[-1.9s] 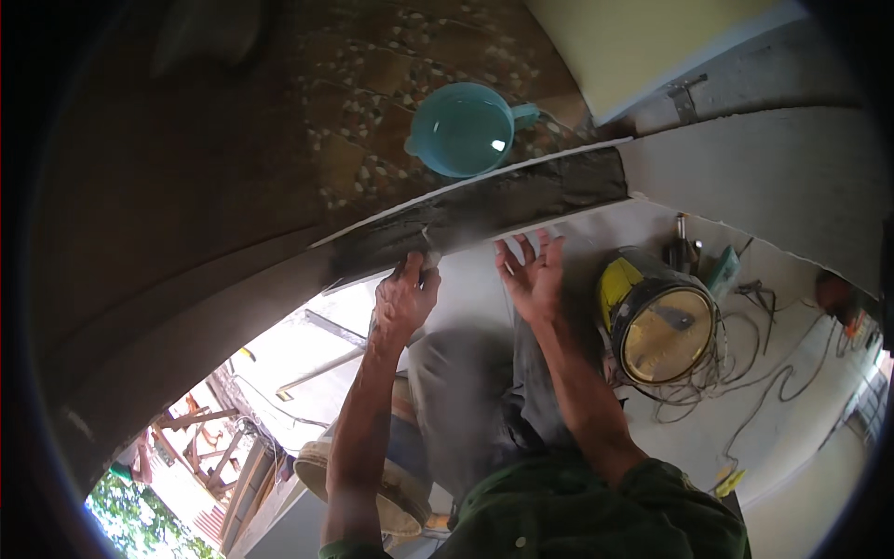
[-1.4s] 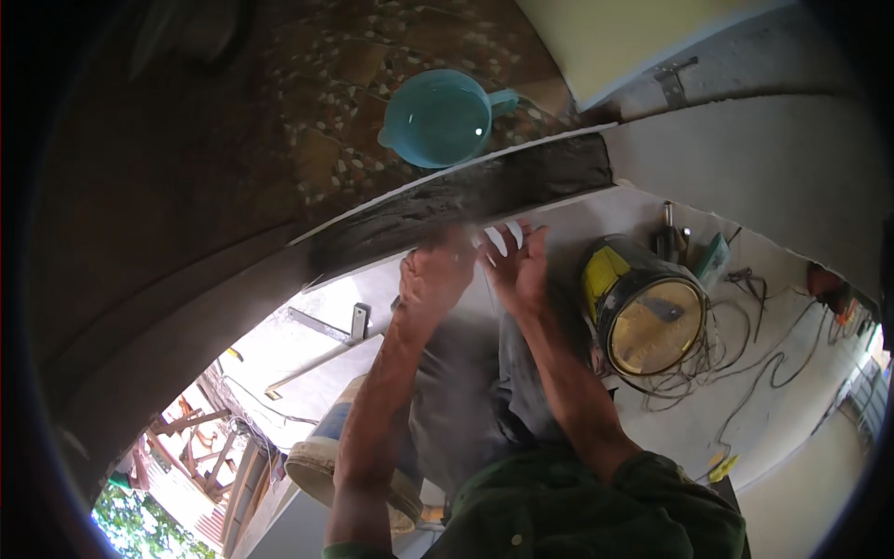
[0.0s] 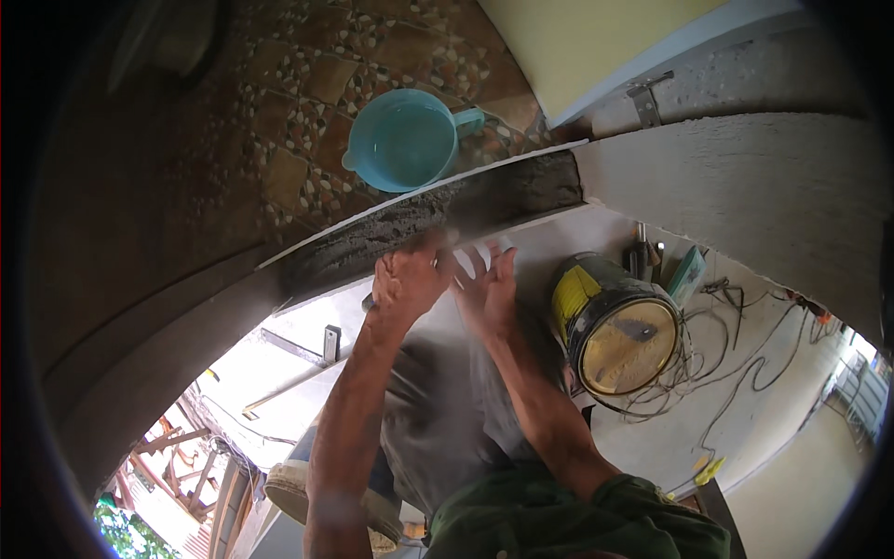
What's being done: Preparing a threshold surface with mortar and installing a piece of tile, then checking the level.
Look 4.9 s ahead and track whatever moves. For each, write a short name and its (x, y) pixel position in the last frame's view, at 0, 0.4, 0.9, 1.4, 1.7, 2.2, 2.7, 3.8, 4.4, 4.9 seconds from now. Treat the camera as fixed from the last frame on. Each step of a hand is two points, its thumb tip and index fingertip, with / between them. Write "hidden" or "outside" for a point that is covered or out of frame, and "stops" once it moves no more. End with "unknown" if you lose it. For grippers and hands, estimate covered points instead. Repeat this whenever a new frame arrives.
blue-handled trowel: (436, 246) (439, 240) (499, 237) (504, 220) (394, 251) (386, 279) (334, 287) (258, 309) (263, 312) (261, 300)
left hand: (447, 249)/(437, 239) (452, 260)/(438, 247) (518, 247)/(508, 231) (511, 238)/(502, 212) (406, 250)/(397, 235) (399, 282)/(389, 270) (341, 288)/(329, 281) (275, 323)/(267, 317) (268, 325)/(263, 320) (266, 319)/(267, 315)

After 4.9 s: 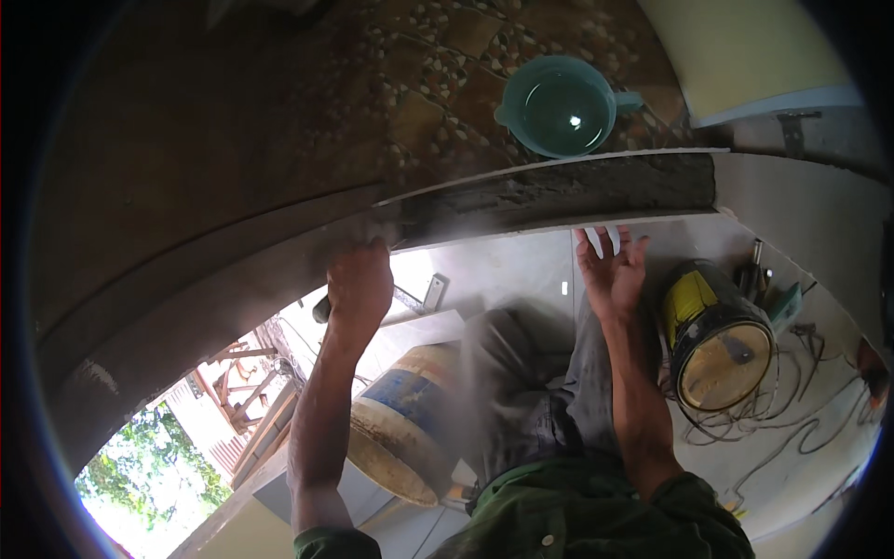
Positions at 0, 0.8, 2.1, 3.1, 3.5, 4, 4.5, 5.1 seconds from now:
blue-handled trowel: (372, 240) (331, 494) (383, 400) stops
long gray tile strip: (398, 340) (398, 340) (398, 340) (353, 369) (294, 436) (254, 448) (272, 539) (358, 410)
left hand: (374, 260)/(374, 256) (341, 506)/(345, 512) (483, 492)/(486, 479) (519, 447)/(506, 432) (530, 440)/(513, 423) (427, 474)/(424, 438) (296, 538)/(277, 513) (205, 498)/(219, 418)
right hand: (645, 236)/(618, 224) (640, 220)/(615, 203) (594, 426)/(598, 406) (448, 298)/(457, 283) (299, 362)/(305, 350) outside (530, 437)/(535, 396) (379, 491)/(351, 429)

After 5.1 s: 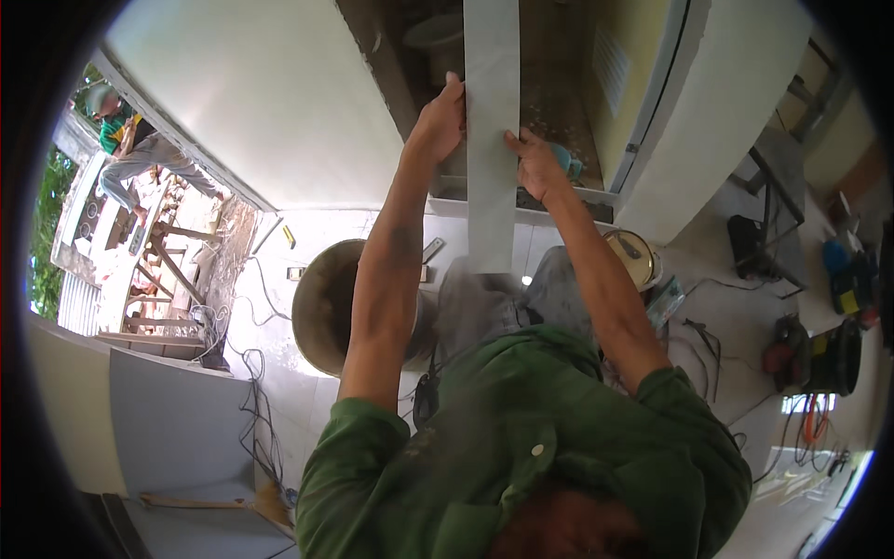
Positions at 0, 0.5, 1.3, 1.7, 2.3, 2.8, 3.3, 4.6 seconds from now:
long gray tile strip: (492, 133) (519, 149) (480, 132) (511, 174) (530, 155) (528, 168) (526, 171) (540, 138)
left hand: (458, 77)/(480, 87) (459, 269)/(457, 255) (364, 190)/(370, 180) (406, 186)/(413, 185) (442, 159)/(444, 166) (444, 169)/(446, 175) (449, 189)/(446, 193) (466, 222)/(474, 228)
right hand: (507, 129)/(497, 126) (540, 127)/(532, 124) (521, 140)/(510, 134) (557, 194)/(549, 189) (566, 205)/(562, 204) (563, 217)/(558, 217) (568, 221)/(563, 220) (542, 179)/(537, 186)

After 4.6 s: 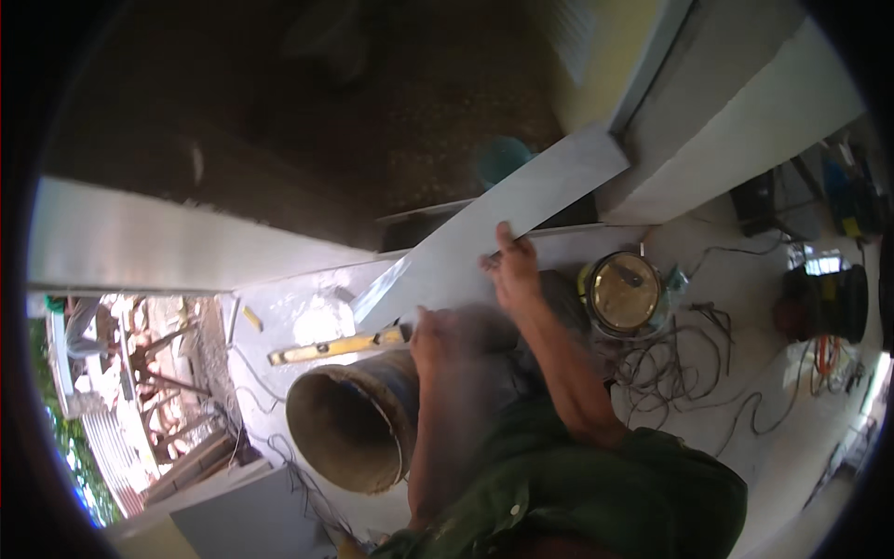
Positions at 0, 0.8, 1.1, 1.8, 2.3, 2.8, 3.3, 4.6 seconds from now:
long gray tile strip: (489, 224) (465, 231) (470, 233) (481, 239) (485, 236) (485, 233) (487, 237) (492, 243)
left hand: (426, 310)/(437, 309) (417, 240)/(414, 237) (421, 240)/(421, 240) (432, 248)/(433, 248) (437, 241)/(442, 241) (439, 238)/(442, 238) (428, 267)/(438, 281) (432, 258)/(433, 265)
right hand: (503, 227)/(497, 229) (519, 218)/(505, 221) (518, 218)/(504, 222) (512, 233)/(512, 243) (498, 242)/(508, 214) (490, 241)/(472, 211) (491, 246)/(471, 209) (492, 248)/(479, 223)

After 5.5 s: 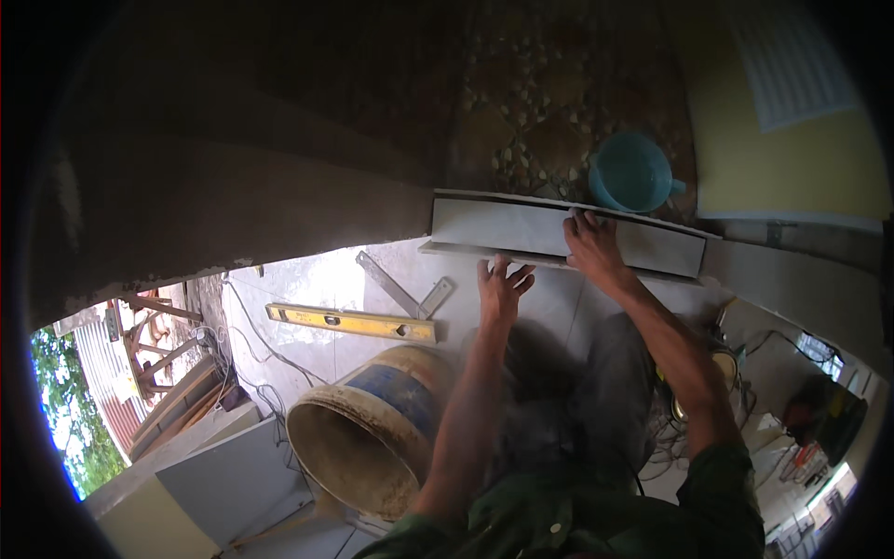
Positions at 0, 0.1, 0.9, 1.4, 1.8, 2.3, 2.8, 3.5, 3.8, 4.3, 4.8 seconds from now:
left hand: (505, 252)/(504, 251) (499, 254)/(499, 255) (513, 248)/(522, 245) (523, 252)/(518, 237) (512, 243)/(513, 234) (519, 206)/(524, 197) (518, 210)/(515, 201) (537, 264)/(545, 194) stops
right hand: (577, 245)/(574, 227) (574, 242)/(571, 227) (549, 246)/(566, 197) (596, 287)/(606, 282) (617, 268)/(618, 261) (611, 272)/(614, 265) (614, 269)/(609, 266) (615, 271)/(607, 269) (621, 271)/(603, 263) (601, 280)/(599, 274) (638, 143)/(644, 126)

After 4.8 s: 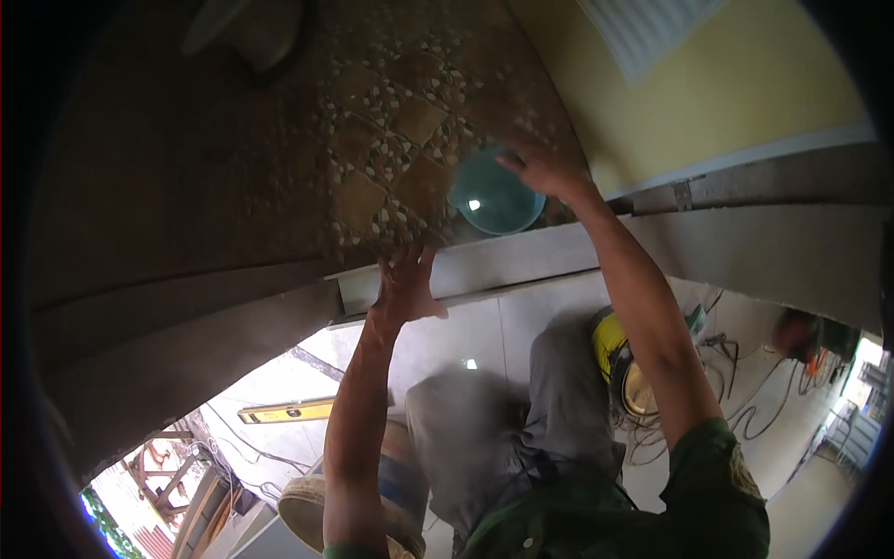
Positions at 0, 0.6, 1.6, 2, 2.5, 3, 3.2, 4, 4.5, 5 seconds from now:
teal plastic water dipper: (497, 191) (459, 204) stops
black and yellow paint can: (624, 363) (624, 363) (624, 363) (624, 363) (624, 363) (624, 363) (624, 363) (624, 363) (640, 347) (583, 340)
left hand: (441, 311)/(429, 246) (439, 313)/(427, 248) (436, 315)/(424, 249) (437, 314)/(426, 240) (429, 314)/(423, 244) (424, 307)/(422, 244) (424, 312)/(419, 249) (447, 307)/(449, 300) (433, 286)/(443, 288) (435, 289)/(452, 292)
right hand: (497, 160)/(503, 137) (484, 171)/(482, 171) (487, 306)/(478, 286) (488, 296)/(483, 286) (487, 300)/(487, 283) (507, 283)/(500, 292) (498, 284)/(491, 287) (531, 313)/(544, 294) (677, 383)/(687, 356) (622, 411)/(623, 369)

